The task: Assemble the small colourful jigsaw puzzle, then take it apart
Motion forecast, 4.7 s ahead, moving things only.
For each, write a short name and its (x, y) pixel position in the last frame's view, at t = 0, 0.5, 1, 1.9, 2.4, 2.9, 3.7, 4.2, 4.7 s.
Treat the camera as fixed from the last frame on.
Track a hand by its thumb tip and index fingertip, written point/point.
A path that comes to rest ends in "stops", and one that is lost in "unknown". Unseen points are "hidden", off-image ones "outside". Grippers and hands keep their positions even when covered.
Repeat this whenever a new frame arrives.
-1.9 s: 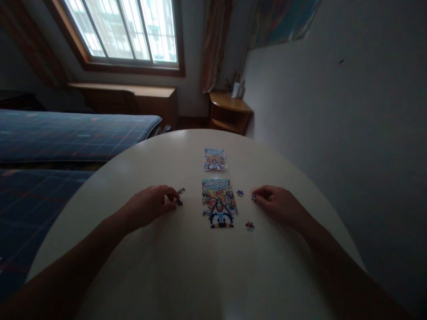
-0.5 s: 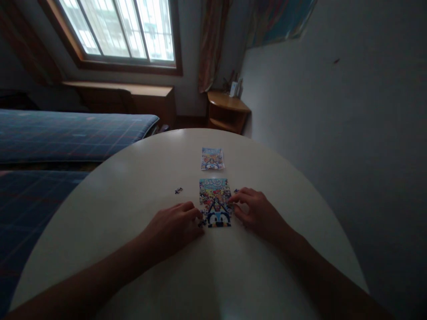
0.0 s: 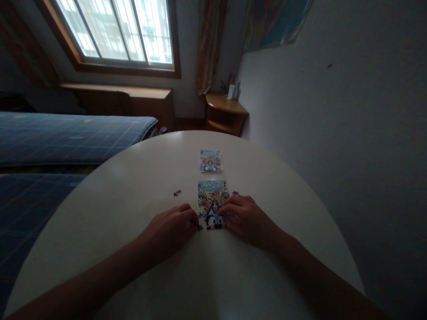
dark multicoloured jigsaw piece: (199, 228) (200, 230) (209, 227) (231, 212) (233, 216) (230, 222) (233, 225) stops
left hand: (192, 226)/(196, 227) (192, 229)/(199, 230) (204, 230)/(203, 228) (208, 250)/(224, 235) stops
right hand: (225, 219)/(218, 215) (223, 222)/(217, 219) (214, 232)/(208, 223) (238, 208)/(229, 206) (236, 214)/(232, 214) (233, 222)/(231, 222) (239, 216)/(239, 217) (246, 234)/(242, 226) (246, 234)/(244, 225)

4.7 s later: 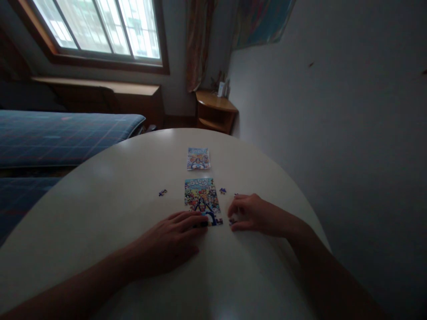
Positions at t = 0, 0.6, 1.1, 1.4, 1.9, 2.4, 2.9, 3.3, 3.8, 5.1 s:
reddish jigsaw piece: (232, 220) (224, 215) (219, 213) (219, 212) (221, 212) (221, 216) stops
left hand: (194, 246)/(210, 232) (194, 245)/(210, 233) (194, 246)/(209, 232) (195, 245)/(210, 232) (194, 245)/(209, 232) (212, 263)/(222, 225) (211, 261)/(221, 225) (212, 262)/(221, 226) (211, 261)/(219, 224) (162, 197)/(166, 198)
right hand: (232, 229)/(231, 221) (224, 214)/(223, 216) (220, 212)/(216, 214) (219, 210)/(214, 210) (221, 208)/(219, 210) (221, 213)/(220, 215) (219, 213)/(222, 216) (221, 210)/(220, 211) (237, 196)/(236, 194) (231, 199)/(226, 196)

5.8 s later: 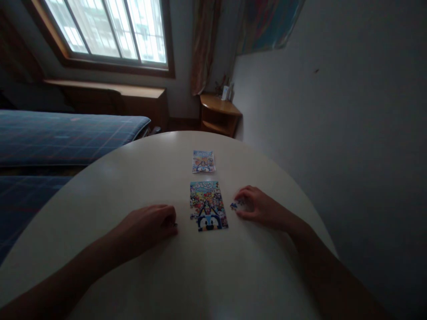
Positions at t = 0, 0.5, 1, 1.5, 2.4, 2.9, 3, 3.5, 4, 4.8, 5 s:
dark blue jigsaw piece: (175, 223) (186, 231) stops
pale multicoloured jigsaw piece: (241, 202) (243, 206) (239, 210) (237, 212) (195, 202) (193, 204) (193, 204) (194, 204) (194, 202) (194, 208) (194, 208)
left hand: (172, 228)/(169, 228) (187, 226)/(180, 231) (183, 212)/(183, 214) (181, 207)/(183, 208) (183, 205)/(187, 205) (190, 207)/(191, 206) (190, 208)/(191, 207) (191, 208)/(191, 208) (188, 203)/(191, 204) (192, 211)/(194, 209) (192, 211)/(193, 208)
right hand: (238, 213)/(235, 202) (242, 210)/(242, 204) (239, 216)/(235, 208) (239, 218)/(237, 213) (195, 203)/(194, 203) (196, 204)/(192, 203) (199, 204)/(193, 201) (199, 206)/(195, 200) (196, 206)/(194, 200) (201, 205)/(197, 202) (200, 209)/(196, 207)

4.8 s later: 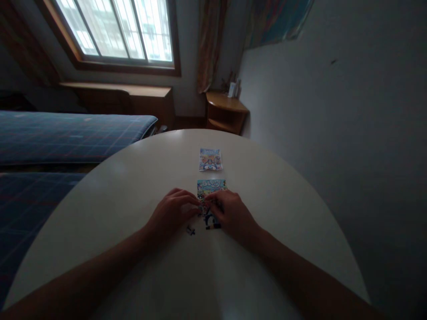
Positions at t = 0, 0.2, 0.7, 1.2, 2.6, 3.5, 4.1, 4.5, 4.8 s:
dark blue jigsaw piece: (191, 230) (191, 230) (191, 230) (191, 230) (193, 228) (201, 227) stops
blue-purple jigsaw piece: hidden hidden hidden hidden (242, 210) (236, 211) (222, 222) (215, 223) (214, 222)
left hand: (199, 209)/(201, 207) (200, 210)/(200, 207) (195, 205)/(199, 205) (195, 205)/(198, 204) (193, 229)/(193, 230) (199, 228)/(201, 228) (201, 227)/(203, 227) (201, 226)/(201, 226) (201, 225)/(203, 224)
right hand: (209, 204)/(204, 200) (208, 207)/(203, 205) (207, 211)/(201, 207) (207, 220)/(199, 209) (243, 213)/(248, 213) (237, 211)/(237, 212) (226, 226)/(224, 229) (223, 232)/(221, 238) (219, 236)/(219, 240)

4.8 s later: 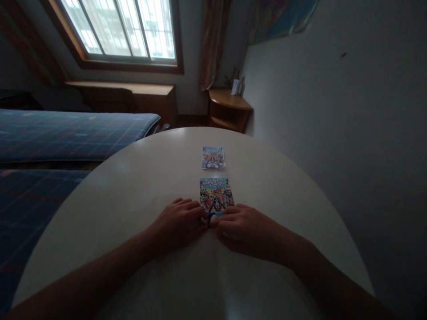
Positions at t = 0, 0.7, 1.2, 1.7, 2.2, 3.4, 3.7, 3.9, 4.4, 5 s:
blue-purple jigsaw piece: (216, 222) (214, 219) (211, 209) (210, 210) (211, 213) (205, 220) stops
left hand: (203, 224)/(205, 222) (197, 211)/(200, 213) (206, 214)/(212, 204) (207, 216)/(208, 210) (206, 218)/(211, 213) (200, 220)/(202, 220) (197, 219)/(200, 218) (197, 222)/(202, 206) (201, 228)/(206, 205) (202, 225)/(207, 204)
right hand: (222, 235)/(222, 239) (216, 222)/(213, 222) (211, 210)/(214, 209) (211, 211)/(210, 207) (211, 213)/(214, 202) (216, 224)/(205, 222) (215, 224)/(207, 223) (215, 226)/(207, 223) (214, 227)/(206, 224) (213, 237)/(201, 223)

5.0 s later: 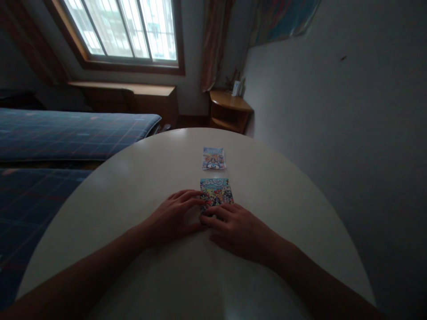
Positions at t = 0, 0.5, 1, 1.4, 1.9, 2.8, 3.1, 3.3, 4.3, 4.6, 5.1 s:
left hand: (202, 225)/(207, 204) (201, 226)/(207, 204) (202, 226)/(207, 205) (203, 222)/(208, 197) (204, 221)/(209, 197) (192, 198)/(192, 180) (193, 197)/(194, 180) (194, 192)/(193, 179) (203, 212)/(207, 185) (203, 213)/(207, 186) (190, 189)/(193, 178)
right hand: (213, 237)/(201, 222) (210, 245)/(203, 225) (211, 252)/(203, 224) (221, 229)/(217, 187) unknown

